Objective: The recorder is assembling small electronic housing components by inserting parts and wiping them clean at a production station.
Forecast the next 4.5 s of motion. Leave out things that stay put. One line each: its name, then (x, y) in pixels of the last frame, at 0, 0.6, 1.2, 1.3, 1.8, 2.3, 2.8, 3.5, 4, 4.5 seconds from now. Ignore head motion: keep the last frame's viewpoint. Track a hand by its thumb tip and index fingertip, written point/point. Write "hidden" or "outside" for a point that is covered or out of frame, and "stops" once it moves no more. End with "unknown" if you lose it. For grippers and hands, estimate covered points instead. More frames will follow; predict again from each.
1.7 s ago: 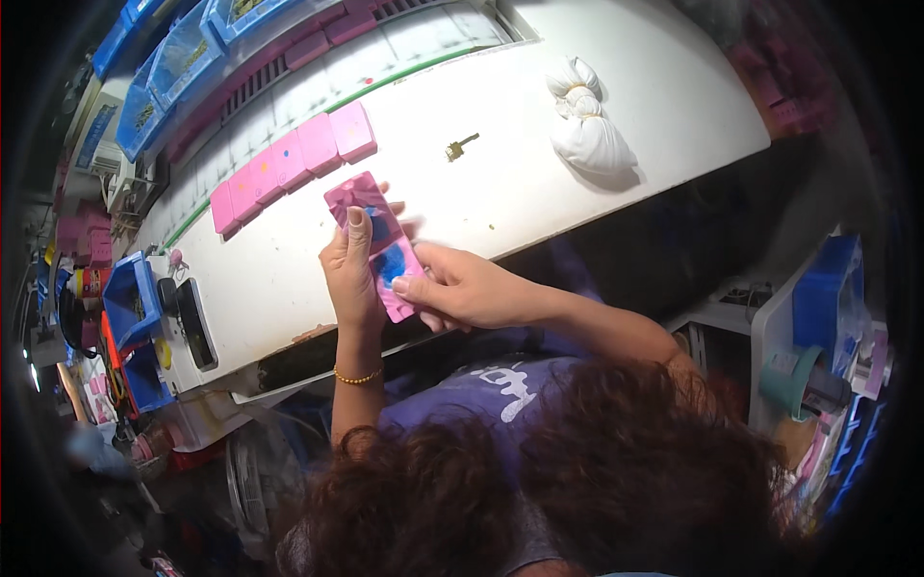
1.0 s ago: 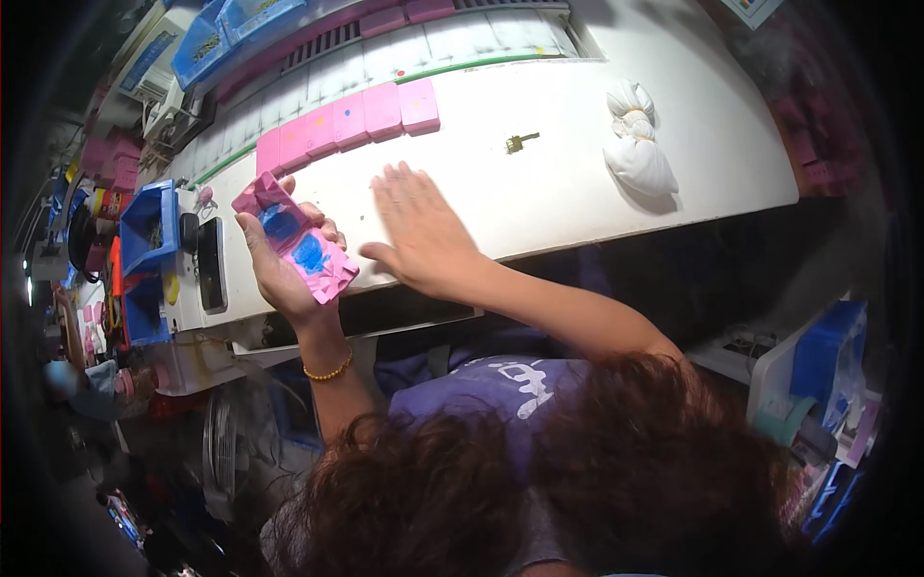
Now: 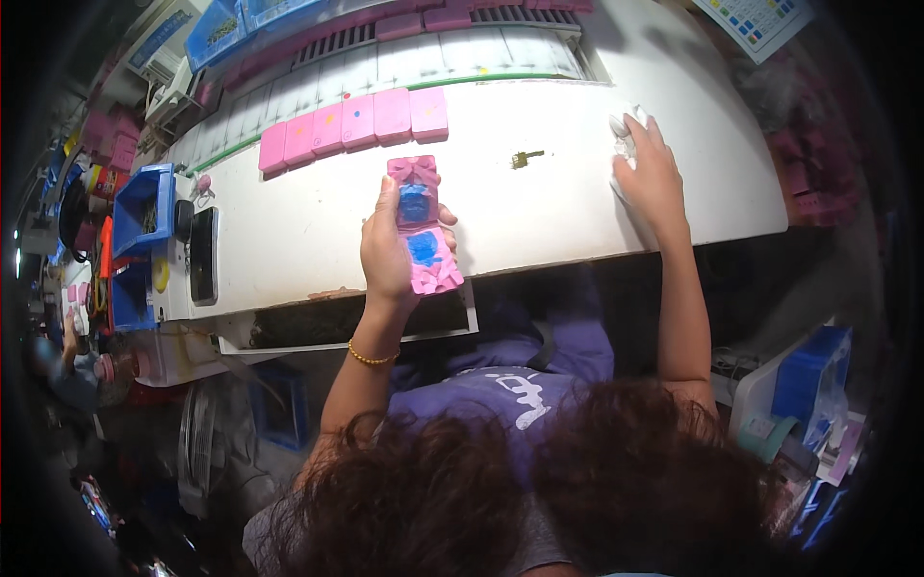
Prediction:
pink rubber mold with blue cavity: (420, 225) (458, 223) (488, 229) (499, 230) (517, 243) (499, 246) (518, 219) (518, 226) (397, 217) (355, 158)
white tied cloth pouch: (630, 151) (475, 215) (640, 193) stops
left hand: (379, 181)/(429, 180) (409, 172)/(458, 186) (436, 176)/(474, 187) (441, 183)/(476, 188) (450, 197)/(489, 209) (440, 191)/(487, 216) (447, 193)/(497, 202) (467, 223)/(463, 209) (401, 227)/(373, 193) (363, 58)/(333, 43)
right hand: (627, 154)/(631, 121) (526, 278)/(475, 246) (551, 186)/(542, 161) (525, 180)/(513, 155) (508, 193)/(482, 190) (560, 151)/(530, 145) (498, 270)/(496, 194) (513, 229)/(508, 203) (538, 163)/(540, 155) (546, 154)/(546, 154)

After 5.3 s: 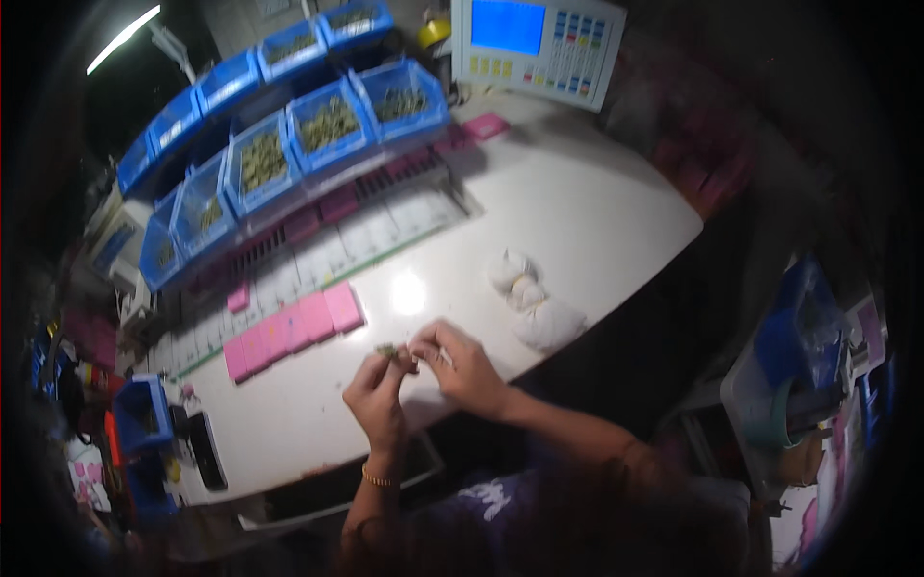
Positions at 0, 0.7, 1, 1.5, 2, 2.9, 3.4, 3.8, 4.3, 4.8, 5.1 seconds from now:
green lattice wax piece with stem: (388, 352) (382, 361) (386, 363) (394, 366) (390, 366) (380, 370) (379, 367) (378, 365) (374, 355) (358, 328) (309, 218)
left hand: (401, 354)/(405, 350) (396, 362)/(401, 349) (401, 363)/(403, 353) (412, 367)/(408, 355) (404, 366)/(406, 352) (397, 368)/(399, 355) (396, 367)/(400, 354) (397, 364)/(401, 349) (402, 361)/(408, 353) (325, 404)/(328, 408) (335, 408)/(336, 414)
right hand: (418, 347)/(420, 346) (420, 370)/(418, 357) (419, 370)/(421, 356) (422, 364)/(427, 354) (430, 356)/(420, 362) (421, 373)/(406, 355) (428, 371)/(417, 360) (417, 360)/(406, 345) (414, 351)/(406, 341) (400, 321)/(392, 315) (339, 218)/(340, 213)

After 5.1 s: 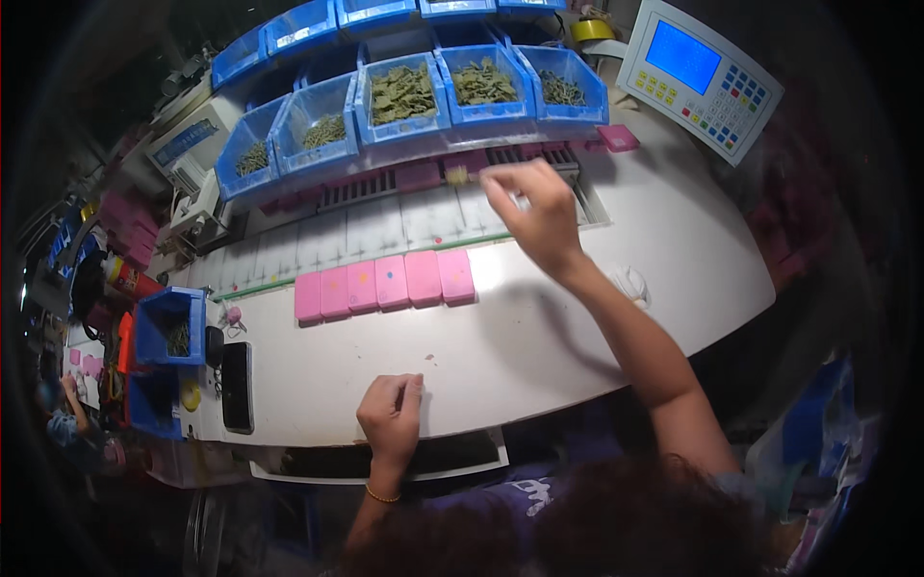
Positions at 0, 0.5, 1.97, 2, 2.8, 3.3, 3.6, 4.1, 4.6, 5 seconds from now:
pink rubber mold with yellow cavity: (456, 274) (456, 274) (458, 377) (454, 375) (447, 363) (481, 370) (501, 378) (506, 384) (494, 379) (499, 381)
left hand: (411, 378)/(409, 384) (426, 384)/(422, 387) (446, 381)/(468, 355) (447, 380)/(464, 352) (466, 377)/(453, 345) (505, 384)/(478, 350) (513, 394)/(498, 350) (508, 395)/(502, 351) (514, 396)/(495, 358) (512, 395)/(494, 359)
right hand: (491, 186)/(491, 181) (429, 59)/(435, 57) (503, 389)/(494, 319) (512, 357)/(517, 293) (489, 402)/(473, 373) (508, 388)/(497, 347) (515, 381)/(497, 351) (509, 358)/(497, 350) (524, 399)/(509, 359) (521, 400)/(512, 357)

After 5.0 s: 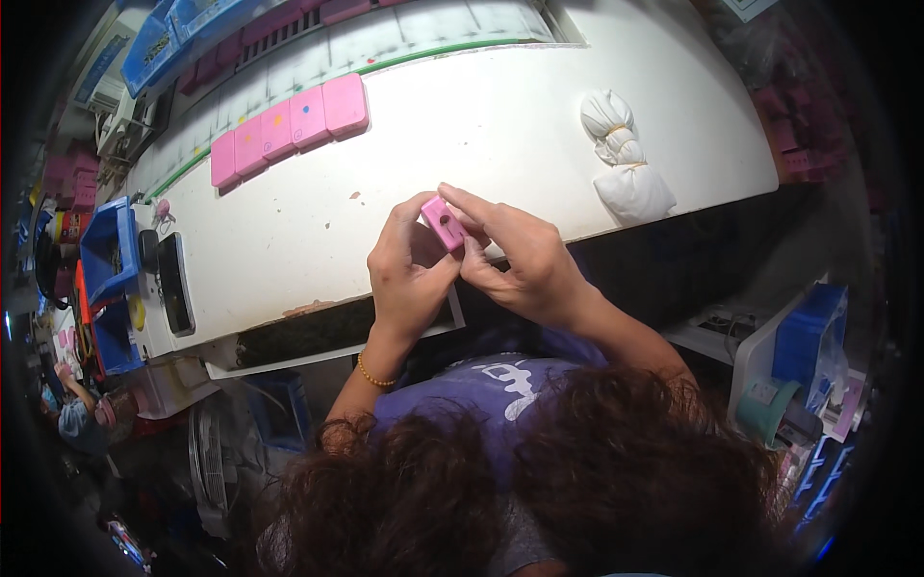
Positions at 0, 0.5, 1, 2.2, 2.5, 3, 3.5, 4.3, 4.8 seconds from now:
pink rubber mold with yellow cavity: (443, 225) (445, 224) (459, 227) (441, 224) (445, 222) (433, 228) (431, 227) (437, 249) (443, 243)
green round wax piece with stem: hidden hidden hidden hidden (440, 223) (426, 230) (415, 230) (425, 223) (445, 221)
left hand: (460, 243)/(434, 197) (462, 242)/(435, 195) (473, 247)/(453, 204) (461, 247)/(434, 198) (453, 249)/(434, 203) (449, 245)/(437, 219) (382, 219)/(402, 217) (356, 172)/(445, 208) (399, 158)/(460, 209)
right hand: (468, 247)/(447, 188) (469, 240)/(451, 179) (477, 236)/(440, 185) (449, 209)/(424, 180) (457, 218)/(426, 187) (460, 228)/(423, 185) (474, 223)/(443, 177) (455, 211)/(432, 177) (480, 199)/(483, 189)

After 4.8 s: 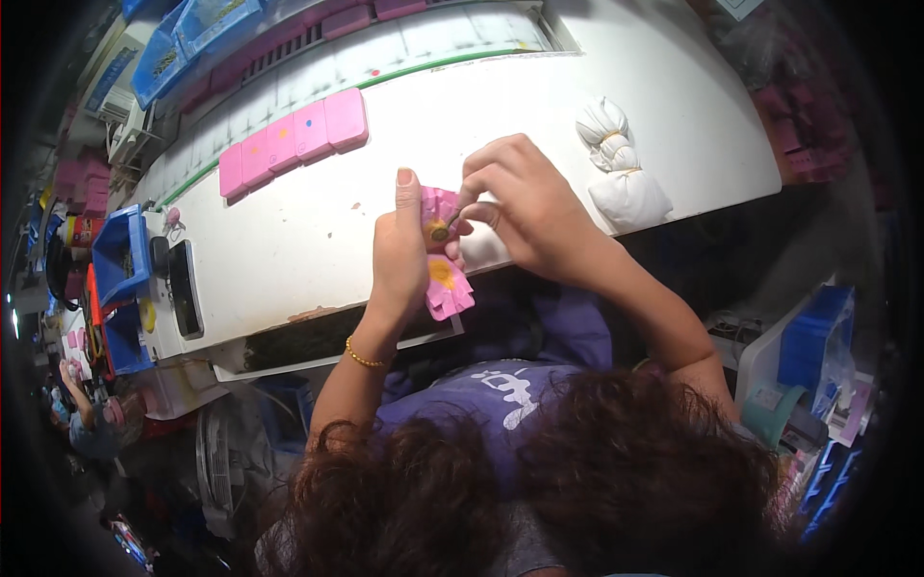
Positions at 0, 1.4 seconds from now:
white tied cloth pouch: (619, 167) (469, 225)
pink rubber mold with yellow cavity: (442, 251) (433, 291)
green round wax piece with stem: (442, 229) (487, 172)
left hand: (399, 170)/(459, 218) (385, 203)/(441, 225)
right hand: (475, 208)/(478, 198) (505, 291)/(462, 255)

